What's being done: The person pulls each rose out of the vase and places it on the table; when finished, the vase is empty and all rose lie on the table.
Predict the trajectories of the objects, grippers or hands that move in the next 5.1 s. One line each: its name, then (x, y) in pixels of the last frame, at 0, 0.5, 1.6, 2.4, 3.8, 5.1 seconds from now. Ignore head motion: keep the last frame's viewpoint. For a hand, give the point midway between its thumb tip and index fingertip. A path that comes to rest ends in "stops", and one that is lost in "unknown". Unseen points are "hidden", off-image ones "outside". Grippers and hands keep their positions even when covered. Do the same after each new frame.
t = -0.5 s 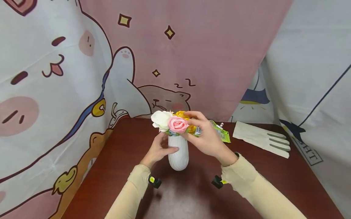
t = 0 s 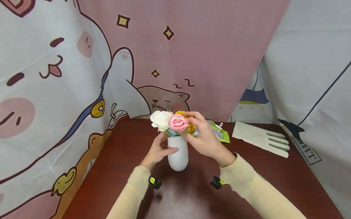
pink rose: (178, 123) (179, 117) (180, 106) (183, 91) (216, 72) (228, 61)
right hand: (183, 130) (183, 123) (184, 123) (184, 116) (200, 97) (207, 90)

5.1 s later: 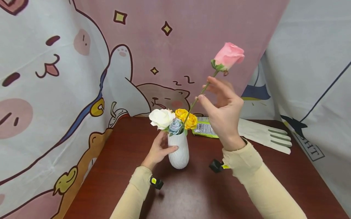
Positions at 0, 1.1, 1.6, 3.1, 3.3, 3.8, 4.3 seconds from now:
pink rose: (228, 57) (253, 59) (249, 77) (204, 137) stops
right hand: (207, 87) (236, 78) (240, 94) (206, 152) (207, 151) (207, 141) (196, 129)

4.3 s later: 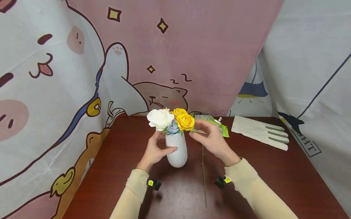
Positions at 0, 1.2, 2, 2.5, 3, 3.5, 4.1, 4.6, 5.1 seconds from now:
yellow rose: (185, 122) (185, 123) (187, 120) (196, 110) (200, 105) (204, 93) (218, 84) (233, 82) (252, 75)
right hand: (194, 128) (183, 127) (184, 123) (189, 118) (191, 115) (195, 111) (203, 105) (213, 102) (229, 93)

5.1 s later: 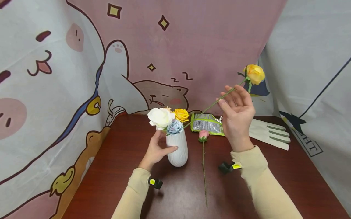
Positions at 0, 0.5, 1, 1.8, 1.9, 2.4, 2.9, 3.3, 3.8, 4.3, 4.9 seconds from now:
yellow rose: (254, 74) (273, 73) (250, 89) (216, 127) (215, 129) (215, 135) (215, 136) hidden hidden hidden hidden
right hand: (231, 93) (249, 91) (238, 106) (220, 142) (219, 145) (219, 151) (219, 150) (212, 141) (199, 129) (187, 122) (182, 124)

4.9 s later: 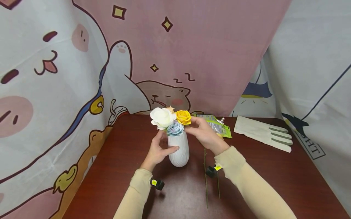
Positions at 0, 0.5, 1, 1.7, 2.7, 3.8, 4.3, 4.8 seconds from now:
yellow rose: (183, 117) (187, 116) (191, 108) (193, 102) (196, 88) (209, 79) (220, 74) (238, 66)
right hand: (184, 124) (185, 120) (187, 114) (189, 111) (192, 108) (201, 102) (205, 99) (218, 90)

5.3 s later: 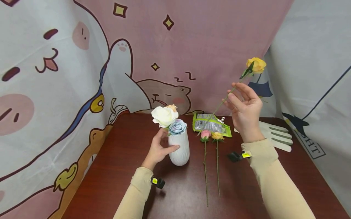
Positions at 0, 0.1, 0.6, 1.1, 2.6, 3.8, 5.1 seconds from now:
yellow rose: (256, 66) (255, 68) (242, 92) (233, 119) (229, 139) stops
right hand: (237, 89) (237, 92) (236, 113) (235, 137) (229, 143) (184, 131) (183, 125)

